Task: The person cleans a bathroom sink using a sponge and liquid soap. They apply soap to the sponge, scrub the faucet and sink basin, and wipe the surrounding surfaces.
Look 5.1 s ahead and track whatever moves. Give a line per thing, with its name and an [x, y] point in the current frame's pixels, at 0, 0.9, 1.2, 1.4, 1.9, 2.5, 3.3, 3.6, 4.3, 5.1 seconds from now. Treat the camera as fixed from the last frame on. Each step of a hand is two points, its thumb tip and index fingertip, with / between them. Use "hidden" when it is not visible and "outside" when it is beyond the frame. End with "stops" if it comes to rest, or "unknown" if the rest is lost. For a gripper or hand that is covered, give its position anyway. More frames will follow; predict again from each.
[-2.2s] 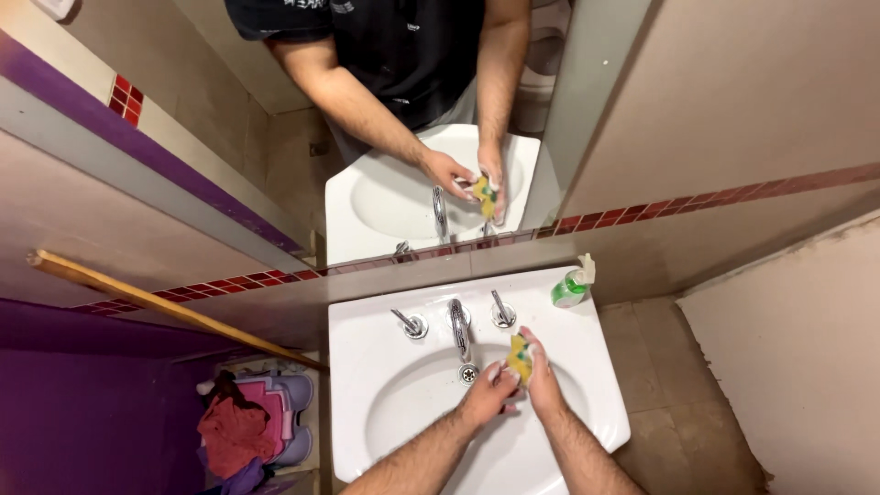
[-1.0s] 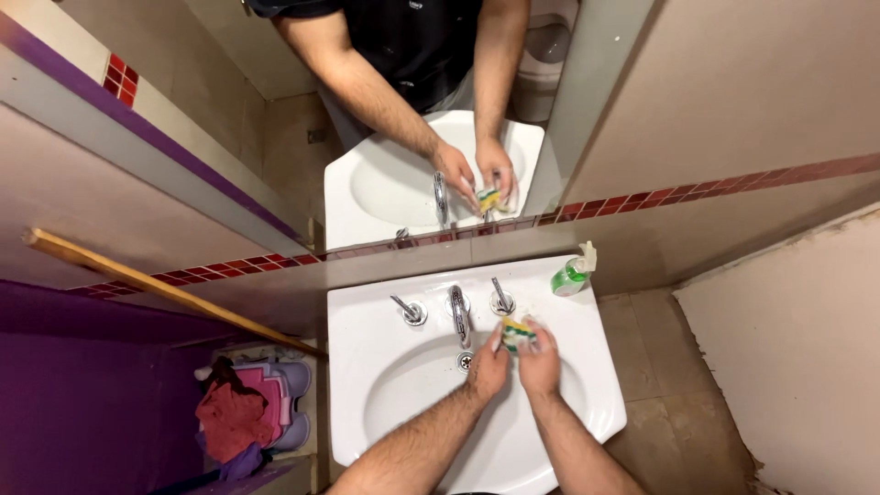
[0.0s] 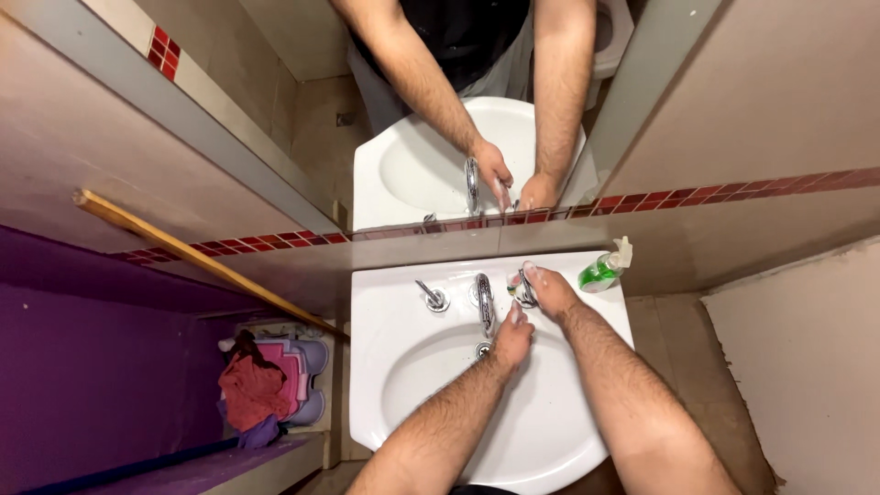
yellow and green sponge: [521, 282] [527, 280] [525, 286] [539, 296] [538, 373] [446, 433] [378, 384] [381, 305] [377, 285] [401, 320]
left hand: [531, 326]/[517, 303] [531, 330]/[523, 303] [537, 324]/[527, 301] [519, 352]/[523, 335] [443, 409]/[453, 397] [426, 434]/[429, 409] [349, 402]/[352, 376] [353, 395]/[359, 374] [308, 426]/[318, 422] [304, 435]/[314, 430]
right hand: [521, 266]/[517, 278] [521, 291]/[529, 265] [518, 283]/[525, 272] [532, 304]/[537, 280] [540, 363]/[530, 348] [444, 410]/[440, 409] [383, 376]/[378, 363] [390, 314]/[385, 297] [370, 285]/[390, 277] [401, 331]/[396, 325]

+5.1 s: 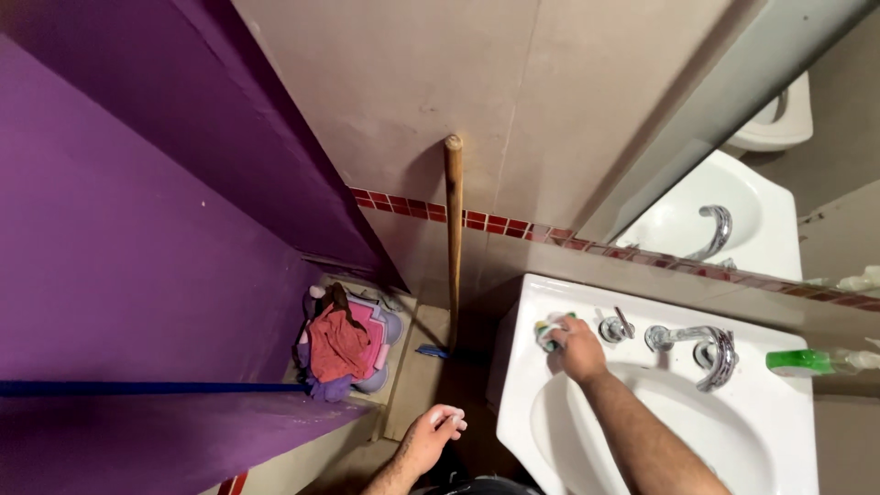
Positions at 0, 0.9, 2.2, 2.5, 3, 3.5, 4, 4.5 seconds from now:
yellow and green sponge: [553, 333] [525, 285] [556, 304] [533, 363] [529, 362] [537, 350] [533, 352] [520, 345]
left hand: [456, 419]/[462, 417] [445, 424]/[452, 421] [472, 420]/[478, 418] [488, 416]/[494, 414] [484, 418]/[490, 417] [489, 416]/[494, 415] [487, 417]/[492, 415] [480, 413]/[486, 412]
right hand: [551, 344]/[545, 336] [524, 292]/[533, 289] [553, 310]/[561, 307] [535, 362]/[533, 358] [539, 359]/[537, 354] [544, 359]/[542, 353] [542, 363]/[537, 358] [531, 351]/[528, 341]

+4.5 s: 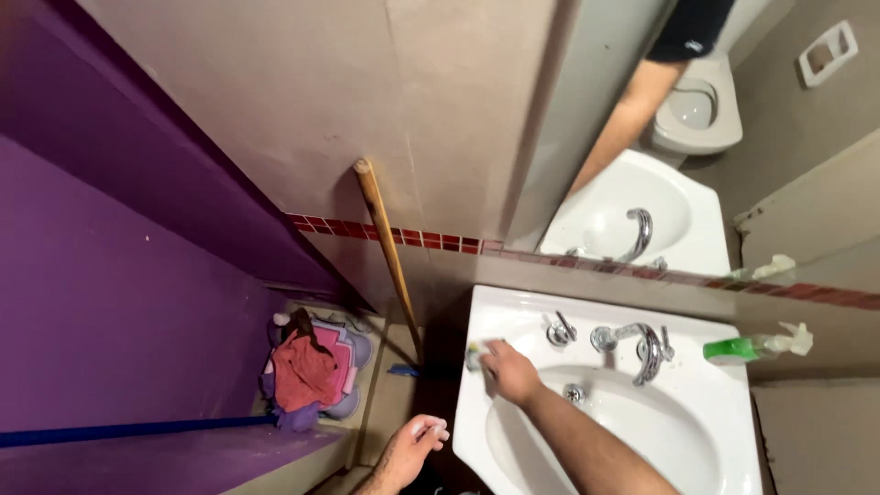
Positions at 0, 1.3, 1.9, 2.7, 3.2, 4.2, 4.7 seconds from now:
yellow and green sponge: [477, 356] [483, 309] [477, 316] [473, 358] [474, 345] [498, 326] [482, 328]
left hand: [437, 428]/[444, 426] [425, 430]/[433, 428] [427, 433]/[435, 432] stops
right hand: [488, 362]/[485, 351] [486, 317]/[484, 310] [483, 323]/[482, 320] [483, 366]/[478, 358] [480, 351]/[480, 351] [498, 339]/[494, 329] [492, 337]/[489, 331]

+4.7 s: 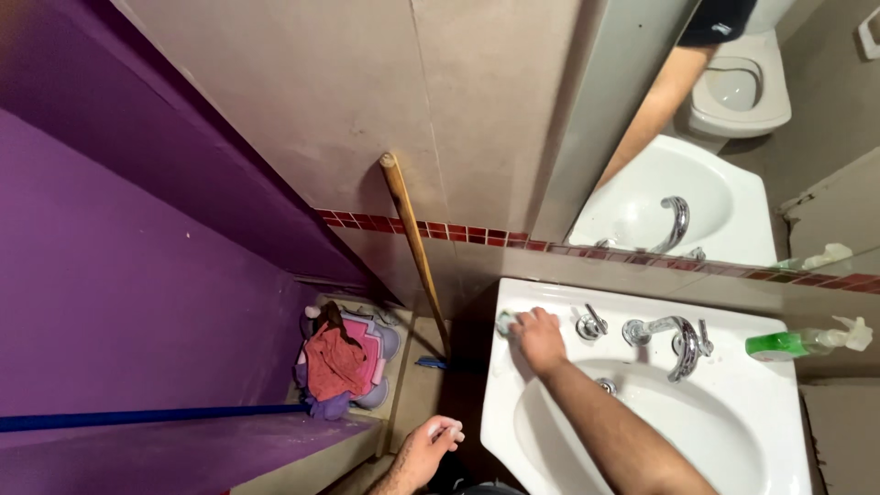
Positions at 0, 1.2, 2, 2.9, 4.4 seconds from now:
yellow and green sponge: [507, 323] [496, 303] [518, 380] [528, 318] [567, 305]
left hand: [452, 432]/[459, 430] [454, 433]/[460, 432] [483, 415]/[485, 404] [536, 333]/[521, 302] [571, 303]/[559, 299]
right hand: [518, 332]/[515, 327] [500, 302]/[501, 295] [521, 384]/[521, 372] [646, 467]/[634, 457] [701, 486]/[683, 479]

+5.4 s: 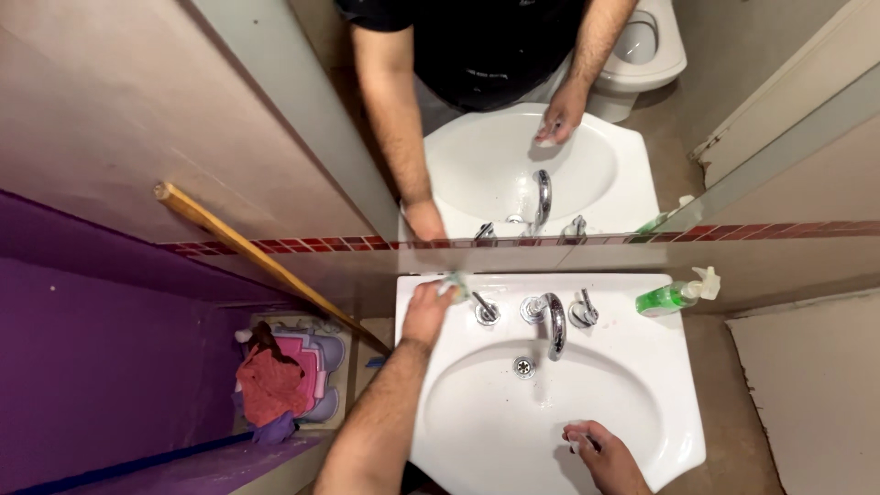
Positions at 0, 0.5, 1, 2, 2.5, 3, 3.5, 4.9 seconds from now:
yellow and green sponge: [455, 287] [482, 290] [484, 287] [458, 327] [463, 308] [459, 305] [458, 319] [506, 324]
left hand: [454, 289]/[449, 283] [482, 288]/[476, 280] [480, 303]/[484, 284] [452, 347]/[460, 321] [465, 315]/[462, 302] [443, 332]/[464, 304] [441, 347]/[458, 316] [483, 356]/[506, 324]
right hand: [577, 438]/[566, 433] [587, 446]/[576, 440] [585, 446]/[574, 441] [583, 452]/[573, 450] [585, 466]/[575, 462] [590, 471]/[579, 462] [587, 469]/[576, 465] [578, 468]/[568, 463]

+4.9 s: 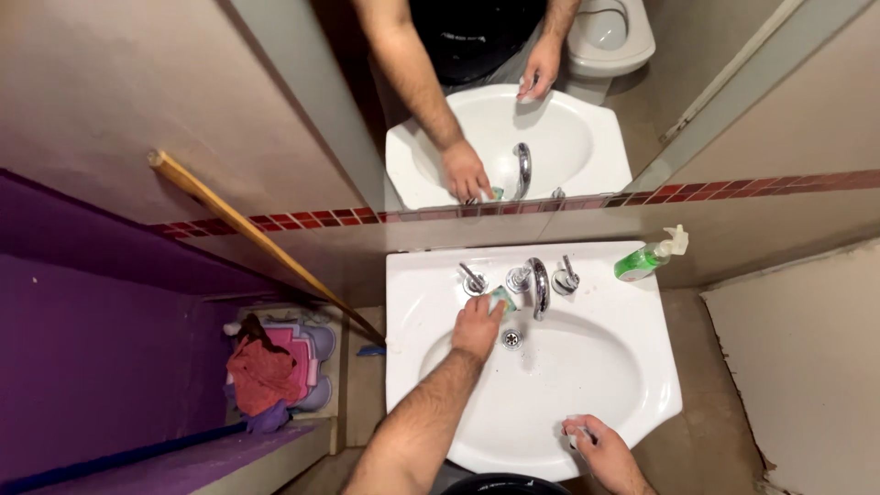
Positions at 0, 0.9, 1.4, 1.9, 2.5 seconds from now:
yellow and green sponge: [499, 301] [423, 297] [418, 382] [445, 400] [406, 389]
left hand: [479, 333]/[499, 302] [411, 324]/[428, 298] [403, 410]/[422, 380] [435, 414]/[444, 394] [403, 408]/[394, 381]
right hand: [573, 430]/[563, 428] [557, 428]/[550, 426] [555, 423]/[548, 421] [452, 426]/[450, 407] [414, 397]/[411, 371]

